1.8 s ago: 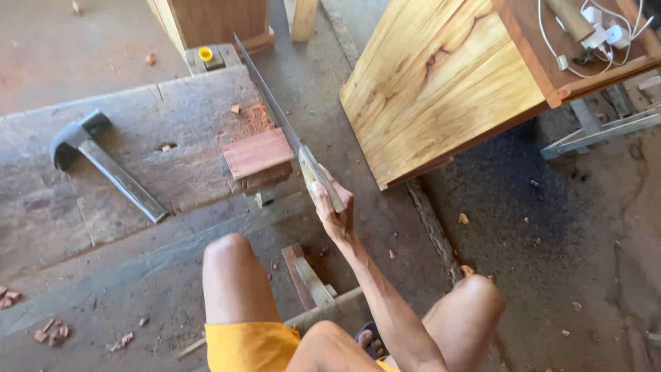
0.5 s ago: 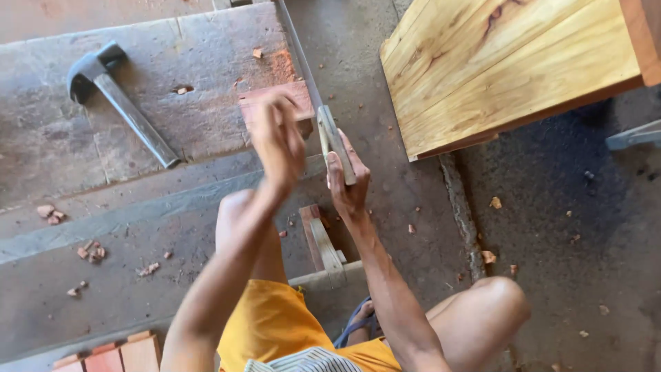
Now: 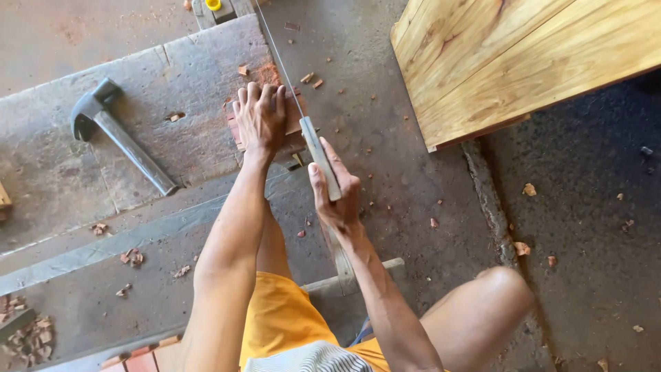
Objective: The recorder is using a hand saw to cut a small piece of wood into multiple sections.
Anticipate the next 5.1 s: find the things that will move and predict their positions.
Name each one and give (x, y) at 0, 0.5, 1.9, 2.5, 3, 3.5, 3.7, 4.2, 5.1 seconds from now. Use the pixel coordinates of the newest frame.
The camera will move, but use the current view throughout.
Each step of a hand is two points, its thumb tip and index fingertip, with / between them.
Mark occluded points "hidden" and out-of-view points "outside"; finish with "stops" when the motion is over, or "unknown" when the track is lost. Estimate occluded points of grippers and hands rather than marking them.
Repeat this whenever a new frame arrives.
hand saw with wooden handle: (301, 112) (344, 229) (340, 209) (344, 216) (302, 95) (337, 195) (306, 106) (320, 151) (296, 88)
small reddish wood block: (264, 119) (269, 120) (275, 126) (277, 122) (271, 129) (275, 131) (272, 129) (274, 131) (269, 134)
left hand: (284, 91)/(276, 96) (286, 92)/(275, 102) (290, 99)/(279, 108) (289, 100)/(279, 108) (288, 101)/(278, 111) (288, 104)/(278, 111) stops
right hand: (318, 165)/(326, 138) (382, 336)/(389, 302) (368, 289)/(376, 257) (368, 292)/(376, 259) (312, 159)/(325, 125) (355, 259)/(366, 225) (324, 172)/(332, 142) (341, 221)/(351, 189) (301, 136)/(316, 102)

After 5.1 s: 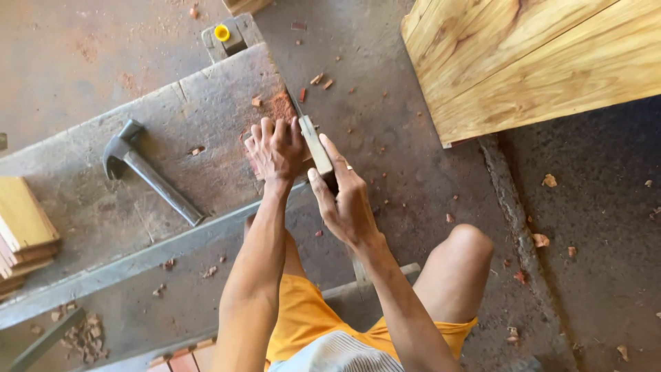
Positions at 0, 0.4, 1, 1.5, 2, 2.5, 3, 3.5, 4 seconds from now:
hand saw with wooden handle: (304, 118) (346, 210) (328, 166) (303, 115) (364, 264) (337, 197) (318, 151) (332, 174) (317, 135)
right hand: (311, 168)/(325, 130) (370, 300)/(386, 263) (338, 228)/(350, 190) (298, 137)/(312, 107) (392, 355)/(404, 325) (358, 265)/(367, 237) (340, 214)/(348, 186) (351, 239)/(358, 210) (334, 187)/(341, 156)

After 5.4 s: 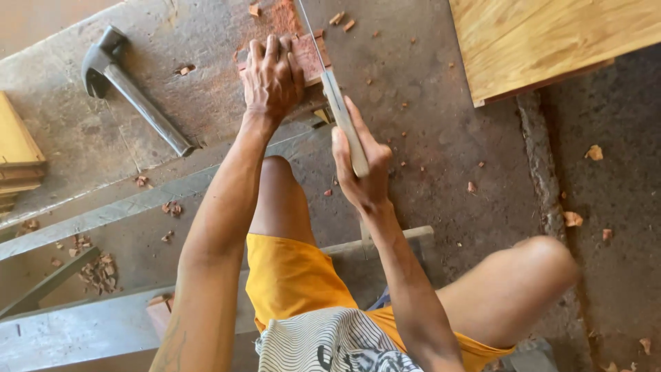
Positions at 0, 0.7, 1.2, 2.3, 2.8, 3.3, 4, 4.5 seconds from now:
hand saw with wooden handle: (323, 67) (344, 128) (329, 79) (370, 193) (355, 160) (343, 79) (359, 157) (336, 94)
small reddish wood block: (285, 65) (284, 65) (288, 58) (290, 55) (289, 66) (294, 49) (289, 61) (293, 60)
right hand: (349, 148)/(357, 113) (367, 206)/(377, 172) (357, 174)/(363, 134) (408, 302)/(417, 265) (381, 240)/(392, 203) (366, 168)/(376, 131) (384, 236)/(394, 202) (359, 170)/(368, 134)

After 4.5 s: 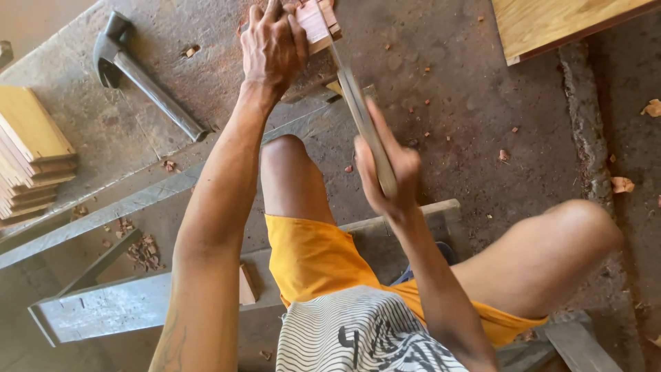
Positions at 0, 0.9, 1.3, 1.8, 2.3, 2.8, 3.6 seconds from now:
hand saw with wooden handle: (341, 66) (384, 182) (345, 76) (368, 121) (387, 166) stops
left hand: (293, 15)/(292, 14) (291, 14)/(291, 16) (288, 9)/(289, 21) (292, 14)/(292, 24) (293, 18)/(296, 24) (292, 17)/(297, 24) (298, 31)/(293, 5)
right hand: (368, 152)/(379, 110) (418, 279)/(431, 245) (366, 158)/(378, 118) (391, 213)/(406, 178) (424, 265)/(435, 231) (423, 258)/(434, 224) (426, 277)/(437, 247)

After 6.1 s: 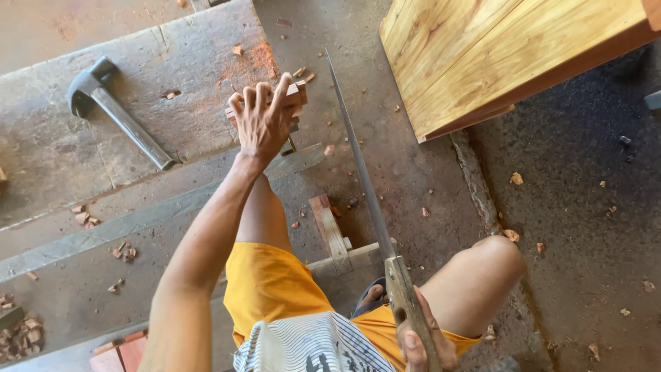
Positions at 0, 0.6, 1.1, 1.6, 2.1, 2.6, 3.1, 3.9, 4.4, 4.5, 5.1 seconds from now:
hand saw with wooden handle: (372, 202) (410, 130) (417, 140) (410, 144) (401, 150) (398, 152) (401, 161) (408, 155) (344, 142) (334, 137) (318, 131)
small reddish wood block: (268, 103) (261, 98) (255, 102) (267, 109) (273, 111) (277, 114) (263, 105) (265, 105) (271, 111) stops
left hand: (296, 106)/(284, 77) (243, 80)/(226, 65) (240, 131)/(233, 128) (298, 120)/(285, 82) (295, 115)/(289, 96) (306, 124)/(292, 93) (296, 98)/(264, 65) (280, 87)/(275, 77) (287, 84)/(281, 86) stops
right hand: (419, 332)/(420, 296) (443, 186)/(435, 165) (445, 181)/(439, 165) (439, 182)/(430, 169) (435, 174)/(425, 180) (434, 178)/(424, 185) (431, 193)/(424, 180) (435, 211)/(432, 189) (372, 215)/(377, 188) (359, 204)/(366, 178) (338, 188)/(345, 164)

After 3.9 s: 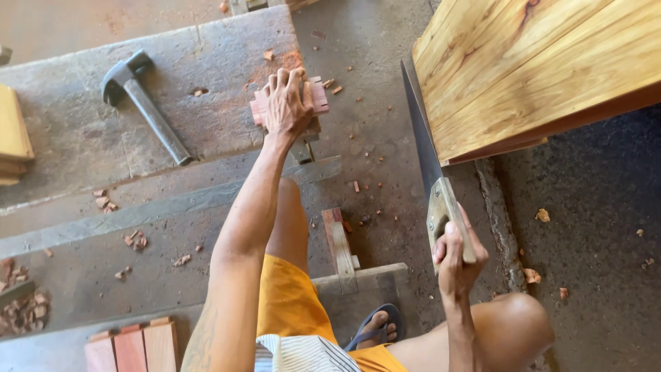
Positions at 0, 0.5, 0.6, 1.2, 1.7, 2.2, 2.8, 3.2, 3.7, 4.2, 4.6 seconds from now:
hand saw with wooden handle: (432, 170) (370, 150) (359, 144) (344, 136) (346, 128) (339, 131) (338, 140) (348, 183) (348, 183) (335, 126) (346, 183)
left hand: (306, 86)/(302, 75) (313, 84)/(307, 85) (314, 84)/(307, 88) (315, 85)/(307, 88) (315, 86)/(308, 89) (312, 86)/(308, 87) (313, 86)/(308, 85) (314, 86)/(308, 89) stops
right hand: (455, 230)/(453, 207) (391, 228)/(398, 201) (379, 215)/(387, 189) (359, 196)/(367, 172) (363, 189)/(372, 165) (356, 190)/(365, 165) (355, 201)/(364, 176) (372, 262)/(378, 235) (375, 264)/(381, 238) (354, 185)/(362, 161) (369, 262)/(372, 239)

